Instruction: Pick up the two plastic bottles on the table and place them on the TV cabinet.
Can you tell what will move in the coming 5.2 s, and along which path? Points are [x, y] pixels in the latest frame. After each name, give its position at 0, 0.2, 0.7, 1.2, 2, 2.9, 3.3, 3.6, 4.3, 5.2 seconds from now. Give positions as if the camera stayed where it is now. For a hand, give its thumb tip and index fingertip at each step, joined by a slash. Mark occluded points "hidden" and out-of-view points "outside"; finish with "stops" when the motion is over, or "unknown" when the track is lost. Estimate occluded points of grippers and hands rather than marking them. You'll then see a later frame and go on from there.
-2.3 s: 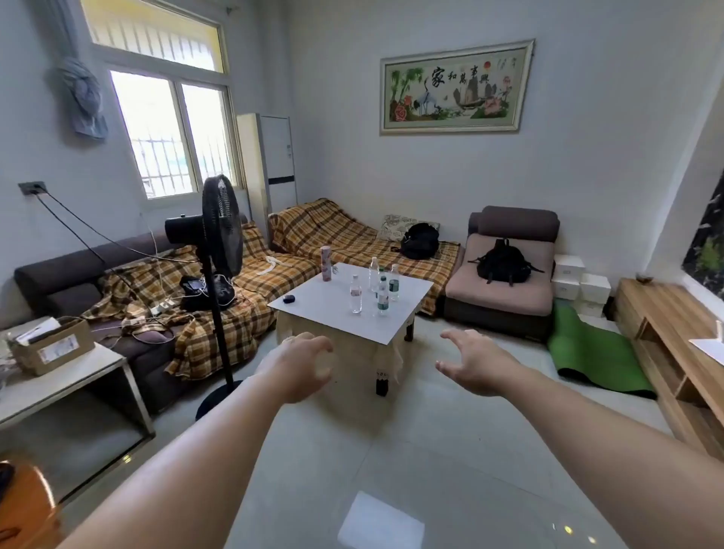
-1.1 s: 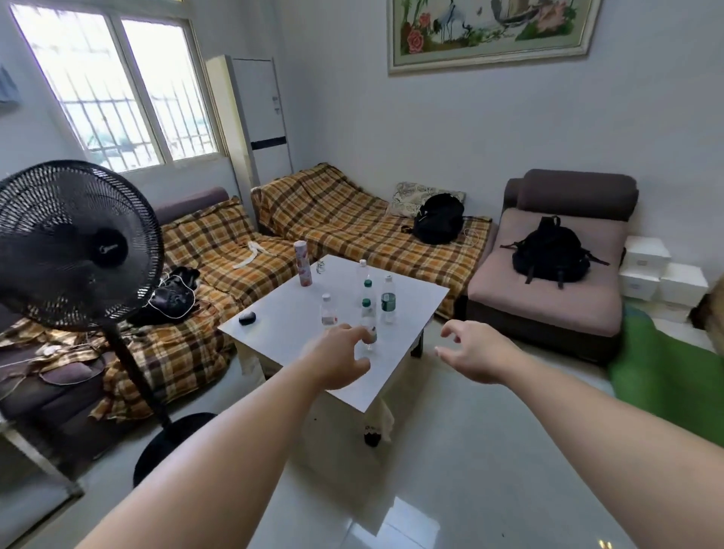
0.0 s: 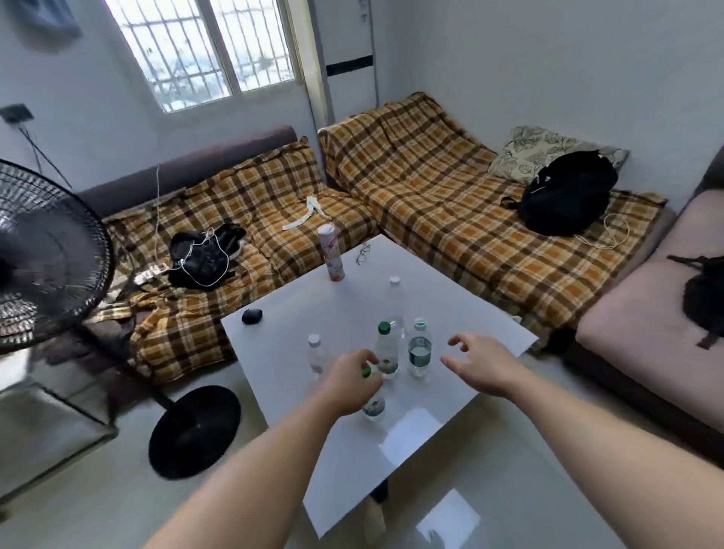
clear unlabeled bottle with white cap: [395, 303] [395, 303] [395, 303] [395, 303] [394, 305] [372, 322] [366, 332] [369, 326] [357, 300] outside
green-capped water bottle: [372, 397] [372, 397] [372, 397] [372, 397] [372, 397] [372, 397] [372, 397] [372, 389] [331, 344] outside
left hand: [379, 371]/[376, 361] [383, 368]/[378, 359] [369, 346]/[367, 342] [367, 314]/[366, 312] [367, 315]/[368, 316] [343, 336]/[343, 337] [371, 355]/[354, 362] [374, 367]/[368, 365] [330, 312]/[320, 312] outside
right hand: [438, 352]/[448, 341] [436, 344]/[442, 336] [437, 325]/[440, 321] [414, 298]/[415, 294] [395, 280]/[388, 279] [369, 299]/[367, 297] [362, 309]/[358, 308] [367, 303]/[364, 301] [348, 278]/[342, 276] outside

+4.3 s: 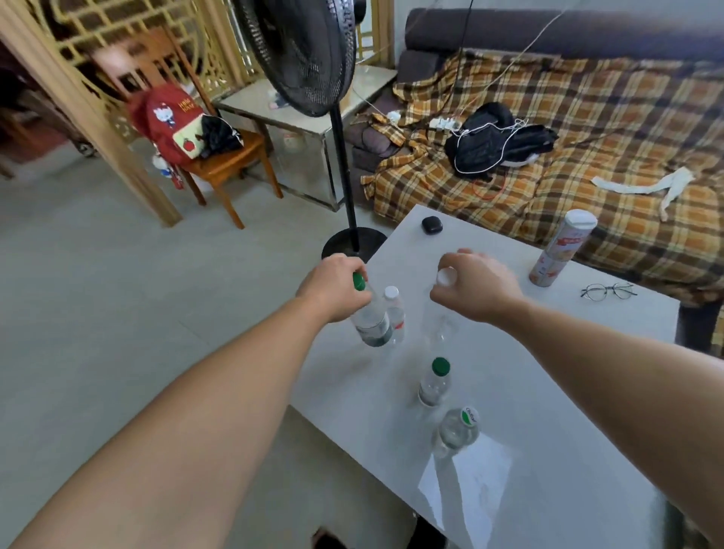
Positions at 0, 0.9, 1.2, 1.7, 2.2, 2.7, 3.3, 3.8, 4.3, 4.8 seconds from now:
clear unlabeled bottle with white cap: [442, 317] outside outside outside outside outside outside outside outside outside
green-capped water bottle: [369, 314] outside hidden hidden hidden outside outside outside hidden hidden
left hand: [365, 289]/[365, 278] outside unknown
right hand: [434, 286]/[439, 277] outside outside unknown

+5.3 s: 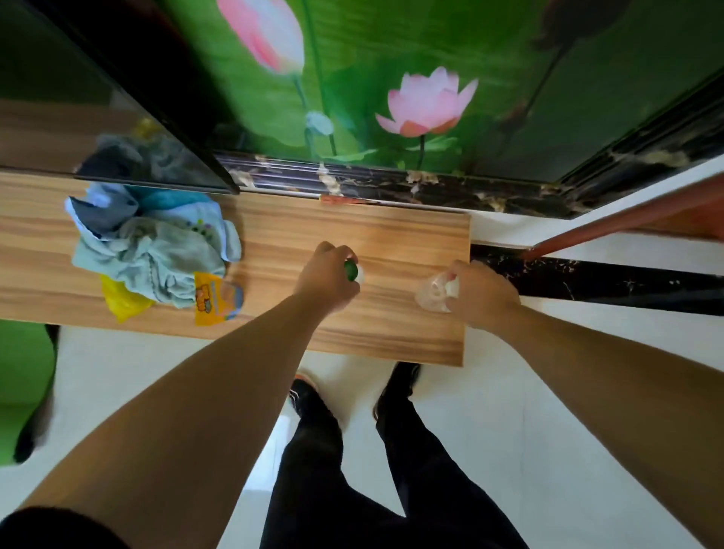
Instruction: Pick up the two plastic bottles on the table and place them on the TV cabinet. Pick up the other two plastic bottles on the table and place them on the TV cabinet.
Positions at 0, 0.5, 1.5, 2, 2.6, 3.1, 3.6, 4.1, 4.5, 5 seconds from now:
clear unlabeled bottle with white cap: [438, 292] [430, 273] [438, 254] [447, 248] [447, 248] hidden hidden hidden hidden hidden
green-capped water bottle: [353, 273] [366, 253] [376, 243] [371, 249] [366, 255] [366, 255] hidden hidden hidden hidden
left hand: [351, 284]/[354, 262] [367, 258]/[366, 240] [378, 251]/[377, 226] [395, 237]/[386, 197] [287, 292]/[262, 242] outside outside unknown
right hand: [447, 299]/[447, 281] [441, 273]/[436, 257] [440, 255]/[447, 228] [476, 245]/[486, 211] [389, 276]/[385, 232] outside outside outside unknown

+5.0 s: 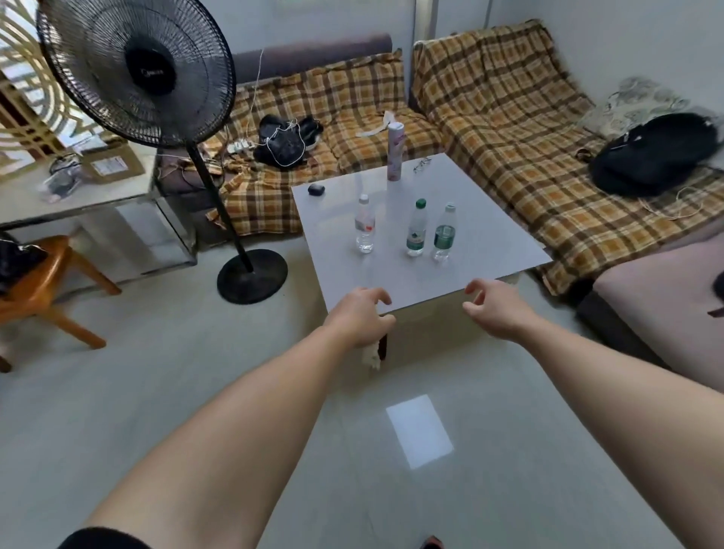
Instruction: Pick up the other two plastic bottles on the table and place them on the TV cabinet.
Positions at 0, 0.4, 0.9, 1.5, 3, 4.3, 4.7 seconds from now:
red-labeled bottle with white cap: [364, 224] [364, 224] [364, 224] [364, 224] [370, 246] [582, 503] outside
green-capped water bottle: [416, 228] [416, 228] [416, 228] [416, 228] [421, 256] outside outside
left hand: [390, 315]/[389, 301] [385, 240]/[382, 232] [372, 194]/[372, 193] [368, 192]/[366, 183] [375, 214]/[379, 212] [600, 497]/[619, 514] outside
right hand: [464, 303]/[464, 294] [435, 241]/[434, 234] [415, 193]/[417, 189] [412, 201]/[413, 195] [428, 230]/[422, 232] outside outside

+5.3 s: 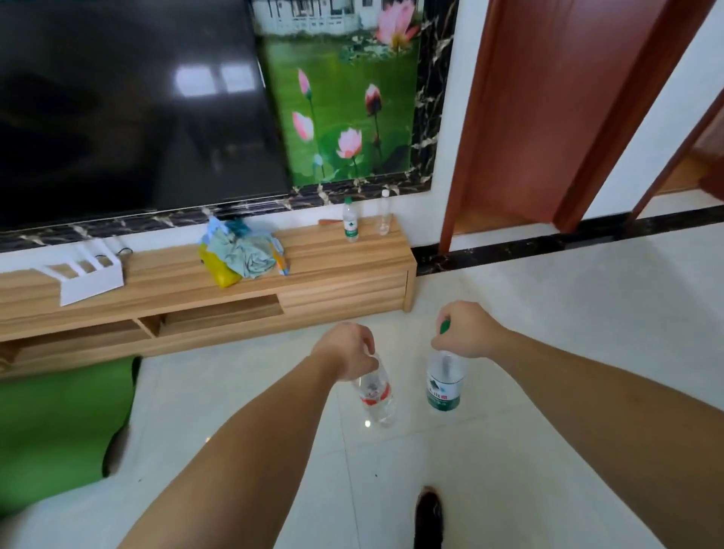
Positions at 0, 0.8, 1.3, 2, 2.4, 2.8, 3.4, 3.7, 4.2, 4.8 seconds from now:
red-labeled bottle with white cap: [374, 392] [356, 298] [342, 244] [326, 222] [327, 212] [334, 213] [334, 231] [346, 240] [355, 245] [350, 247]
green-capped water bottle: [445, 370] [427, 277] [381, 222] [379, 189] [365, 177] [380, 200] [368, 214] [365, 228] [366, 233] [368, 234]
left hand: [375, 361]/[372, 352] [358, 258]/[355, 255] [341, 216]/[339, 212] [325, 189]/[323, 190] [332, 180]/[329, 182] [334, 187]/[332, 185] [334, 206]/[332, 206] [343, 214]/[341, 214] [351, 219]/[349, 217] [332, 174]/[326, 172]
right hand: [435, 343]/[440, 337] [418, 255]/[419, 254] [382, 206]/[381, 204] [376, 171]/[376, 169] [369, 165]/[368, 163] [377, 185]/[376, 182] [370, 205]/[367, 201] [362, 212]/[361, 212] [367, 218]/[364, 216] [341, 176]/[339, 174]

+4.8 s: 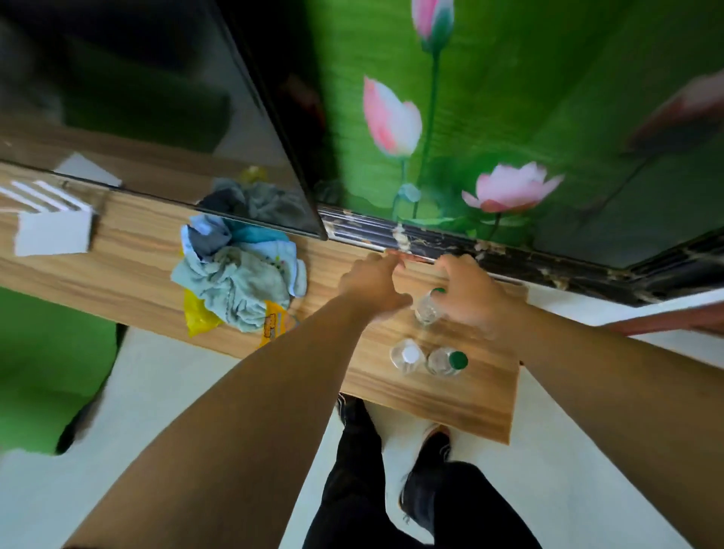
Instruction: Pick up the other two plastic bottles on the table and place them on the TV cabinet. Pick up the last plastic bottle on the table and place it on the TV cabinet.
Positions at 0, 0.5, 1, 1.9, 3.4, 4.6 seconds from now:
left hand: [408, 296]/[402, 265] [233, 441]/[214, 412] outside unknown
right hand: [431, 294]/[435, 271] [307, 385]/[301, 353] outside unknown

